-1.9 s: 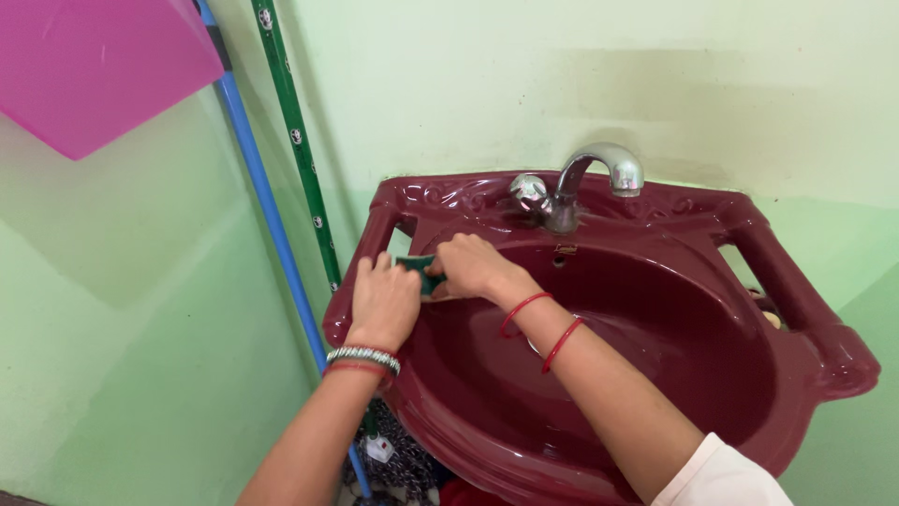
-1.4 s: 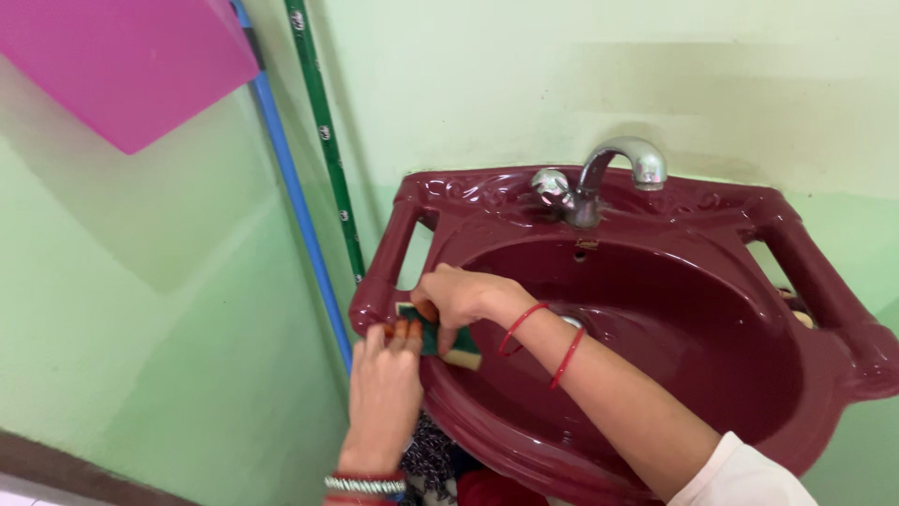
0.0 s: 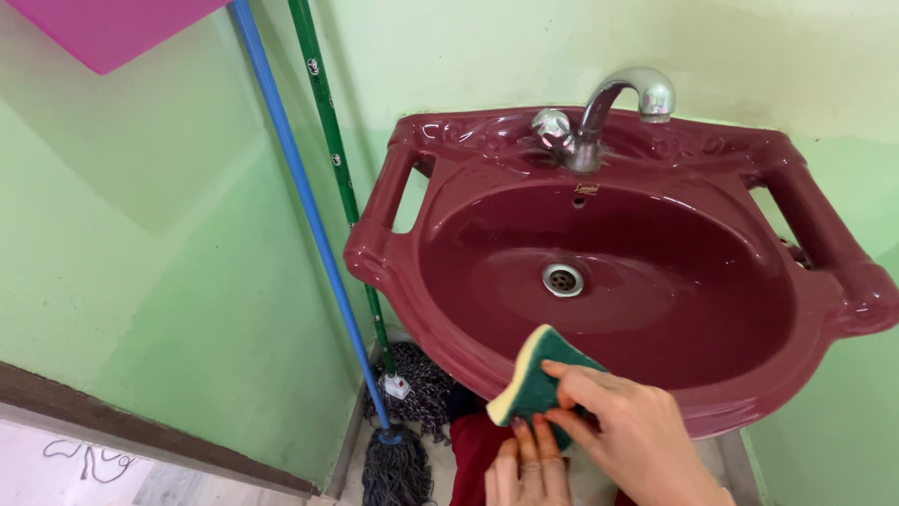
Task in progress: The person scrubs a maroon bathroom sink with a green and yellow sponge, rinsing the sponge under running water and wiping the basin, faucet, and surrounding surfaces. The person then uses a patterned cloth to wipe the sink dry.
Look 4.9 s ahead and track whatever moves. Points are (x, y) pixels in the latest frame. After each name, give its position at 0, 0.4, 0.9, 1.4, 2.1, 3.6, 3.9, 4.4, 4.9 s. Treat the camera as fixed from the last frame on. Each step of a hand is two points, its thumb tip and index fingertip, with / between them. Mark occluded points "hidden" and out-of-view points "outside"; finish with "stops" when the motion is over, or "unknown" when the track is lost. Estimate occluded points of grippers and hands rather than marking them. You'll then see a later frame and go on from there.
green and yellow sponge: (545, 382) (642, 394) (765, 353) (799, 294) (804, 306) (694, 232) (716, 279) (638, 373) (494, 356)
left hand: (553, 440)/(535, 417) (626, 461)/(616, 433) (765, 448)/(751, 397) (834, 383)/(788, 308) (808, 416)/(795, 320) (729, 236)/(708, 258) (736, 265)/(692, 298) (650, 349)/(614, 362) (480, 363)/(477, 335)
right hand: (558, 414)/(578, 402) (644, 424)/(659, 401) (781, 391)/(778, 341) (805, 306)/(795, 264) (817, 329)/(833, 298) (696, 225)/(686, 208) (719, 282)/(721, 268) (652, 359)/(657, 367) (505, 357)/(505, 353)

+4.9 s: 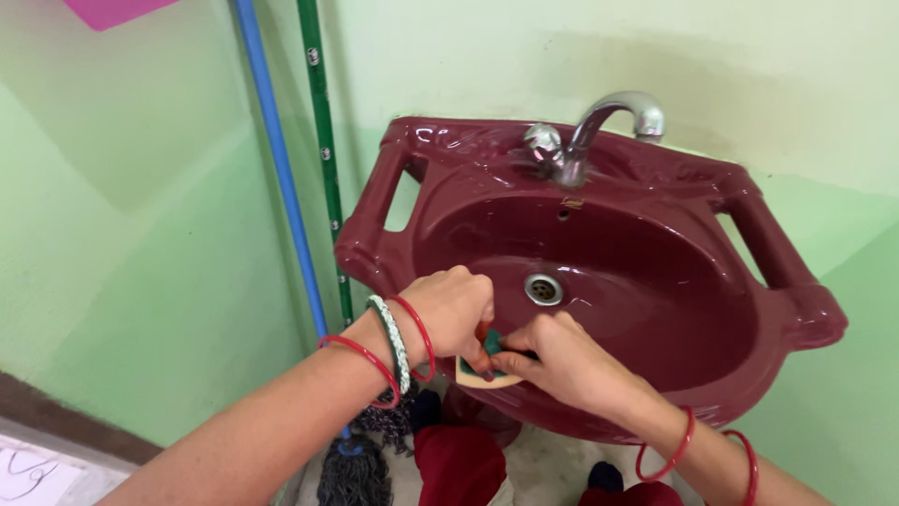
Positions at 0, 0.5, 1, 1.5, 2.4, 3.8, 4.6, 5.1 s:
green and yellow sponge: (486, 360) (387, 284) (394, 308) (516, 371) (735, 361) (704, 209) (703, 172) (656, 201)
left hand: (473, 366)/(470, 338) (367, 301)/(376, 282) (395, 342)/(397, 316) (496, 427)/(490, 403) (745, 439)/(732, 385) (713, 227)/(684, 223) (699, 196)/(685, 194) (639, 203)/(633, 215)
right hand: (497, 361)/(495, 358) (386, 298)/(401, 282) (408, 325)/(417, 291) (518, 412)/(524, 376) (750, 401)/(754, 359) (714, 207)/(714, 190) (700, 176)/(706, 171) (655, 207)/(653, 192)

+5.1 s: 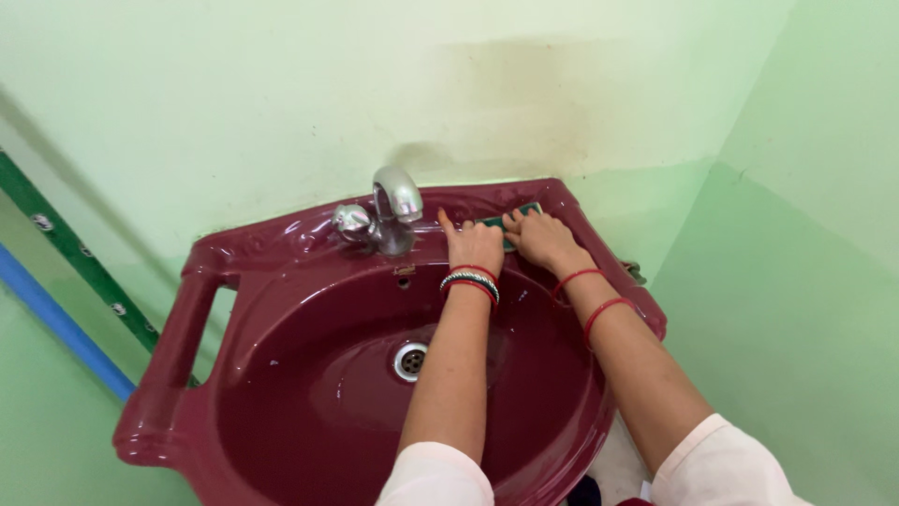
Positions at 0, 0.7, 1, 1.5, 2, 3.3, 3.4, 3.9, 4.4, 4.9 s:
green and yellow sponge: (507, 226) (454, 244) (394, 257) (303, 284) (241, 366) (180, 458) (166, 442) (224, 341) (322, 266) (354, 257)
left hand: (489, 236)/(490, 247) (449, 271)/(436, 275) (386, 278)/(383, 283) (268, 301)/(265, 299) (206, 378)/(201, 373) outside/(158, 500) outside/(140, 480) (257, 384)/(199, 356) (296, 271)/(291, 270) (351, 276)/(354, 253)
right hand: (509, 232)/(506, 216) (457, 255)/(460, 234) (404, 265)/(407, 258) (316, 320)/(293, 290) (279, 391)/(227, 379) (235, 492)/(185, 461) (205, 496)/(169, 452) (267, 375)/(230, 345) (330, 306)/(319, 275) (374, 284)/(358, 267)

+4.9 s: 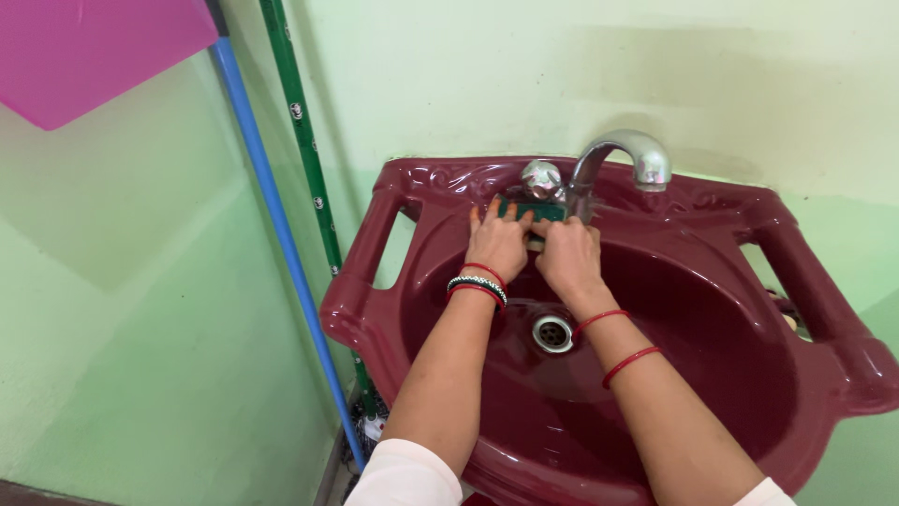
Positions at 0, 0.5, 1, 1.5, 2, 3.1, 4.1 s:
green and yellow sponge: (532, 216) (548, 245) (538, 277) (536, 287) (534, 284) (571, 295) (589, 231)
left hand: (522, 234)/(529, 214) (530, 248)/(542, 236) (522, 274)/(519, 277) (520, 283)/(527, 275) (510, 297)/(513, 288) (543, 294)/(546, 288) (545, 257)/(563, 239)
right hand: (547, 248)/(534, 227) (566, 255)/(558, 246) (550, 296)/(545, 286) (532, 320)/(526, 302) (525, 321)/(517, 289) (587, 319)/(587, 320) (591, 246)/(622, 233)

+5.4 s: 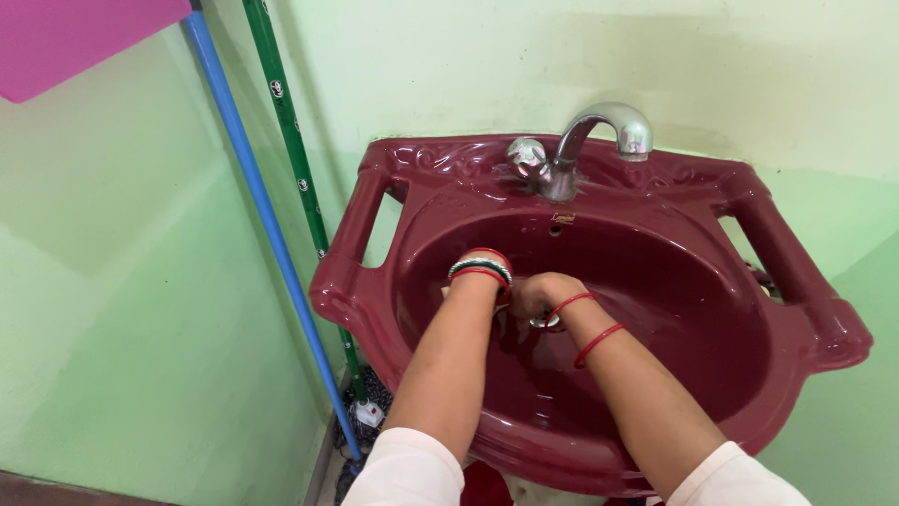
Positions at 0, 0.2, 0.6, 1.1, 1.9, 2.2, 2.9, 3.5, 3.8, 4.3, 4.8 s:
green and yellow sponge: hidden hidden (501, 315) (556, 233) (509, 262) (528, 274) (508, 338) (577, 394) (655, 413) (788, 376) (742, 267)
left hand: (496, 284)/(488, 275) (500, 282)/(491, 277) (492, 257)/(470, 271) (520, 224)/(526, 208) (489, 250)/(486, 246) (520, 259)/(523, 245) (497, 293)/(484, 282) (586, 385)/(568, 380) (687, 416)/(639, 402) (771, 406)/(753, 375) (743, 313)/(732, 276)
right hand: (517, 337)/(505, 310) (519, 318)/(511, 301) (494, 302)/(504, 280) (555, 241)/(582, 226) (518, 295)/(492, 266) (539, 265)/(528, 249) (526, 323)/(494, 324) (594, 399)/(579, 385) (693, 420)/(639, 385) (802, 393)/(789, 357) (767, 302)/(748, 272)

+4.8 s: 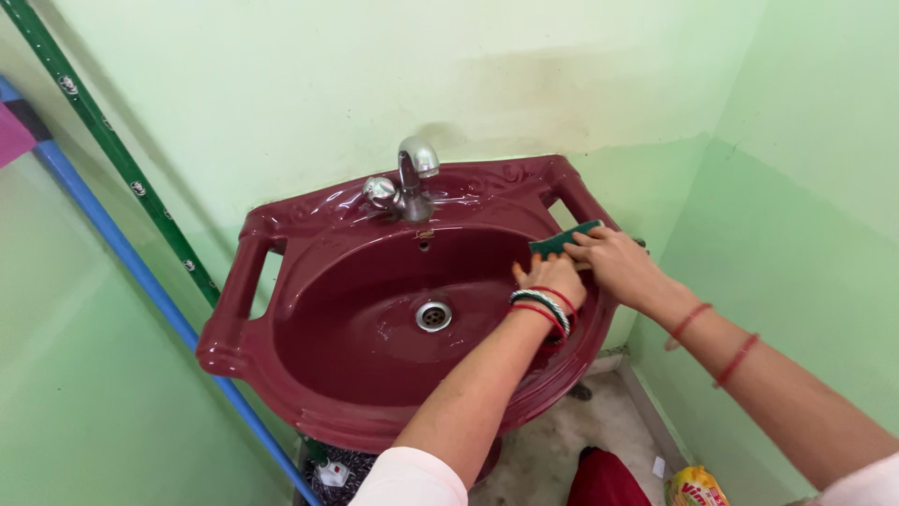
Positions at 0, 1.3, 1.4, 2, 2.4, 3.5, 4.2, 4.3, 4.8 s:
green and yellow sponge: (566, 243) (521, 185) (519, 188) (468, 205) (459, 203) (465, 209) (393, 223) (386, 224) (380, 228)
left hand: (579, 279)/(568, 252) (522, 198)/(525, 195) (520, 200)/(521, 202) (458, 231)/(460, 219) (453, 243)/(453, 215) (467, 232)/(463, 232) (406, 246)/(395, 235) (384, 236)/(383, 226) (372, 234)/(365, 242)
right hand: (588, 266)/(569, 246) (532, 194)/(523, 186) (534, 199)/(522, 187) (494, 232)/(471, 206) (480, 224)/(462, 203) (472, 221)/(462, 213) (408, 254)/(396, 229) (408, 262)/(385, 222) (411, 276)/(383, 233)

